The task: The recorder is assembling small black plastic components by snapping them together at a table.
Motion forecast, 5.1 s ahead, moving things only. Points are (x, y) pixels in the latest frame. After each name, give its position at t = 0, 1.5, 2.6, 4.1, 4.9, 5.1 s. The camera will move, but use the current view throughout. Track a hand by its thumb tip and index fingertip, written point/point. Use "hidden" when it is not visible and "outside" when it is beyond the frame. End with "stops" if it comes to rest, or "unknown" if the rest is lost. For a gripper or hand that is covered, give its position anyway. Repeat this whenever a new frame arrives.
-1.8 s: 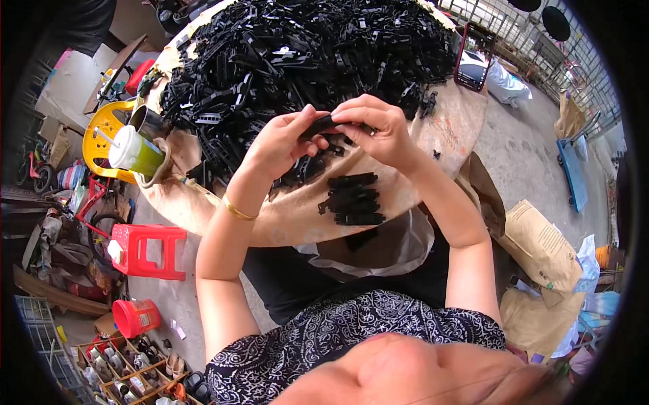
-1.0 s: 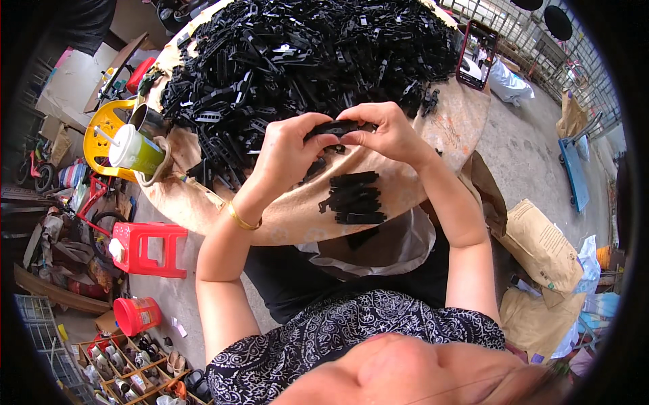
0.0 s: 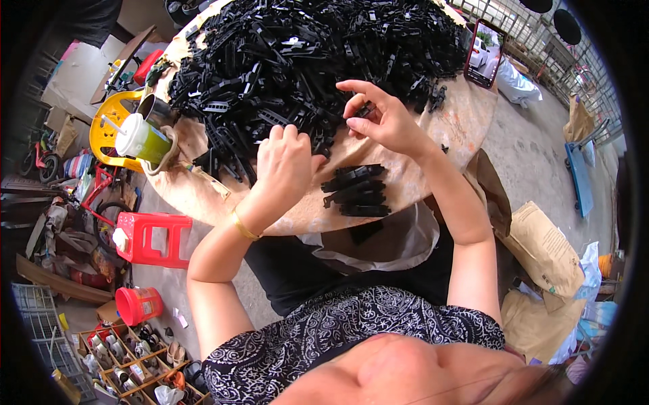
black plastic clip: hidden (343, 123) (361, 170) (361, 170) hidden hidden
black plastic clip: hidden hidden (321, 108) (337, 126) (338, 180) (338, 180)
left hand: (318, 156)/(302, 148) (334, 131)/(334, 113) (316, 115)/(320, 109) (327, 131)/(325, 123) (222, 145)/(232, 121) (234, 140)/(240, 118)
right hand: (349, 123)/(340, 104) (347, 140)/(346, 115) (347, 118)/(339, 109) (343, 140)/(348, 122) (334, 164)/(324, 156) (341, 160)/(331, 151)

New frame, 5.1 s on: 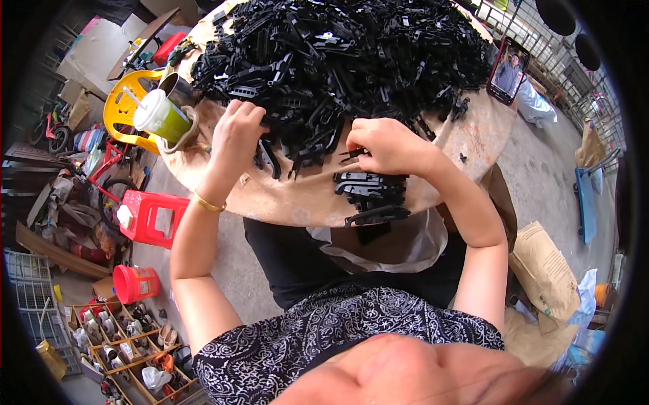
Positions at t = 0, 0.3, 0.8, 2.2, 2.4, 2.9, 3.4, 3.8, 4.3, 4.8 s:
black plastic clip: hidden (293, 98) (343, 107) (363, 171) stops
black plastic clip: hidden hidden hidden (331, 131) (325, 108) (345, 110) (348, 112) (348, 114) (357, 122) (359, 123)
left hand: (257, 126)/(266, 105) (304, 105)/(308, 94) (344, 113)/(342, 109) (329, 145)/(322, 125) (322, 116)/(319, 103) (340, 121)/(346, 110) (343, 116)/(349, 99) (344, 122)/(340, 94) (340, 133)/(348, 110) (341, 134)/(351, 111)
right hand: (363, 157)/(353, 148) (350, 124)/(342, 101) (357, 112)/(353, 105) (366, 127)/(357, 124) (363, 122)/(347, 112) (364, 111)/(357, 102) (360, 116)/(358, 102) (356, 125)/(357, 101) (357, 141)/(360, 115) (358, 136)/(361, 115)

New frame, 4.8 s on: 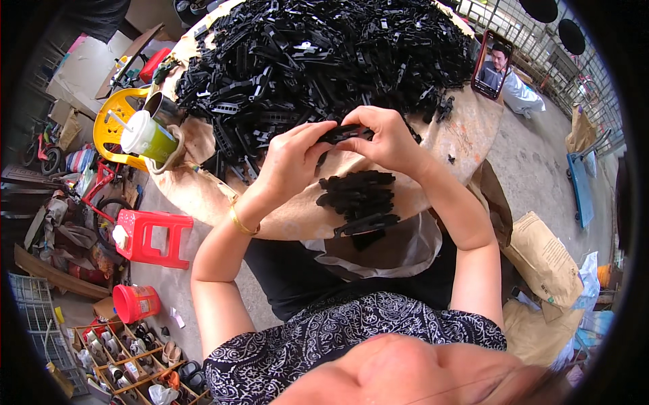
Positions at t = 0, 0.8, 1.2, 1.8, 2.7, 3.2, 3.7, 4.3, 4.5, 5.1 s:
black plastic clip: (342, 133) (344, 163) (348, 191) stops
black plastic clip: hidden hidden (302, 163) (333, 147) (353, 117) (347, 121) (346, 128) (368, 186) stops
left hand: (325, 145)/(333, 122) (321, 164)/(323, 130) (309, 174)/(303, 154) (335, 157)/(329, 138) (331, 119)/(338, 106) (337, 129)/(336, 104) (342, 141)/(346, 114) (331, 157)/(340, 140) (335, 155)/(353, 138) (334, 127)/(335, 112)
right hand: (342, 146)/(343, 124) (352, 170)/(347, 156) (337, 171)/(335, 161) (347, 146)/(344, 139) (345, 123)/(347, 110) (348, 137)/(345, 109) (353, 140)/(352, 122) (379, 144)/(371, 133) (386, 139)/(378, 126) (387, 145)/(385, 135)

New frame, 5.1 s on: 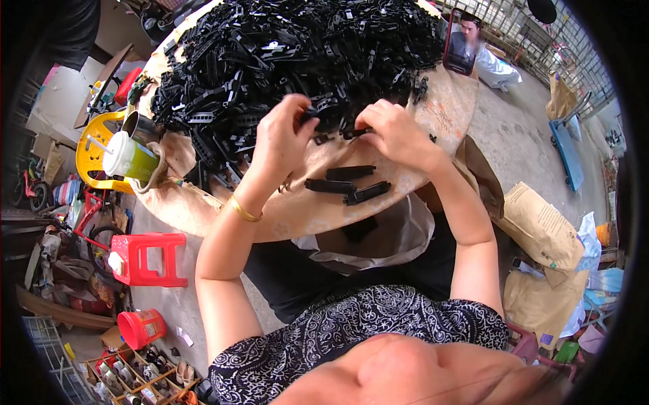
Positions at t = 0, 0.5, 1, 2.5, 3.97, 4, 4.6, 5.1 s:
black plastic clip: (307, 116) (325, 122) (343, 131) (368, 181) stops
black plastic clip: hidden hidden hidden (345, 120) (350, 119) (350, 119) (356, 126) (364, 165)
left hand: (310, 122)/(310, 107) (326, 123)/(325, 108) (335, 139)/(334, 122) (322, 116)/(319, 114) (338, 131)/(338, 112) (338, 132)/(338, 112) (339, 139)/(343, 118) (353, 174)/(352, 162)
right hand: (365, 134)/(363, 124) (340, 134)/(340, 121) (348, 148)/(351, 122) (354, 119)/(346, 106) (352, 128)/(356, 102) (352, 128)/(358, 100) (355, 142)/(360, 124) (379, 130)/(386, 114)

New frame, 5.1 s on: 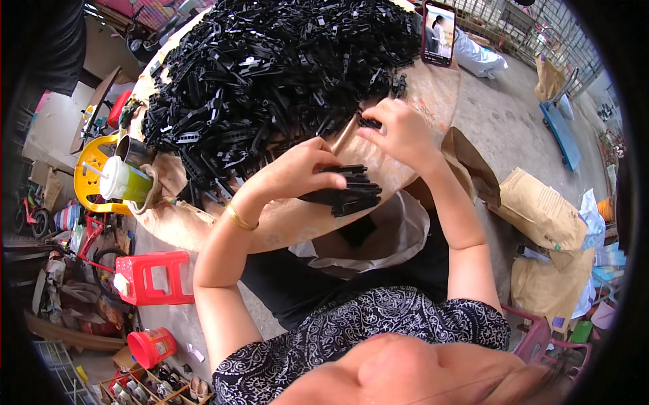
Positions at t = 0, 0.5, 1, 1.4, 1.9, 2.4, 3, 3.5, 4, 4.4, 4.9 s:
black plastic clip: hidden (330, 127) (317, 123) (326, 130) (330, 132) (335, 135) (335, 158) (338, 177) stops
left hand: (339, 179)/(337, 167) (319, 135)/(315, 126) (321, 137)/(313, 101) (327, 134)/(327, 120) (325, 142)/(325, 121) (330, 143)/(330, 121) (318, 152)/(319, 127) (310, 126)/(307, 115) (293, 120)/(290, 119) (287, 122)/(293, 105) (308, 130)/(311, 105)
right hand: (362, 132)/(367, 116) (374, 132)/(378, 127) (335, 132)/(333, 125) (335, 143)/(338, 126) (342, 146)/(353, 140) (344, 149)/(345, 124) (341, 168)/(342, 151) (332, 155)/(328, 147) (343, 130)/(334, 120) (335, 137)/(329, 125) (331, 135)/(326, 120)

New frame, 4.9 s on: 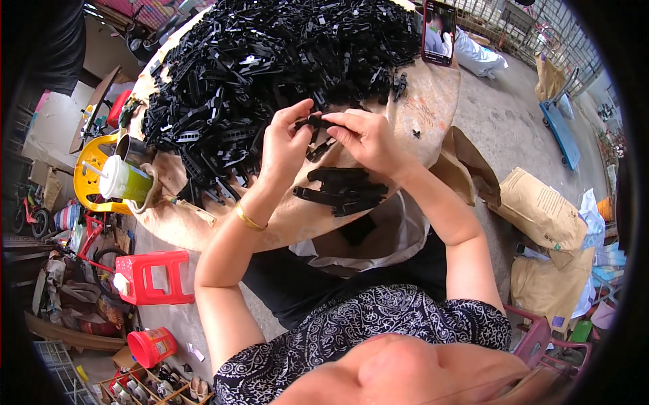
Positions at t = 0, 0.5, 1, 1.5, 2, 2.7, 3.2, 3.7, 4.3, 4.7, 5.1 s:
black plastic clip: (314, 122) (323, 122) (334, 131) (328, 133) (347, 165) stops
black plastic clip: hidden hidden hidden hidden hidden hidden (327, 118) (323, 128) (341, 138) (341, 144) (353, 165)
left hand: (307, 129)/(310, 104) (320, 131)/(320, 102) (321, 142)/(324, 119) (323, 145)/(327, 127) (327, 115)/(327, 100) (315, 105)/(305, 97) (336, 140)/(324, 112) (328, 132)/(322, 121) (337, 146)/(334, 125) (338, 153)/(341, 138) (355, 145)/(344, 139)
right hand: (330, 133)/(325, 119) (334, 129)/(341, 98) (336, 145)/(335, 121) (338, 144)/(338, 127) (356, 138)/(351, 128) (360, 127)/(357, 117) (342, 128)/(334, 117) (342, 134)/(337, 122) (347, 151)/(348, 129) (353, 157)/(349, 139) (372, 138)/(357, 127)

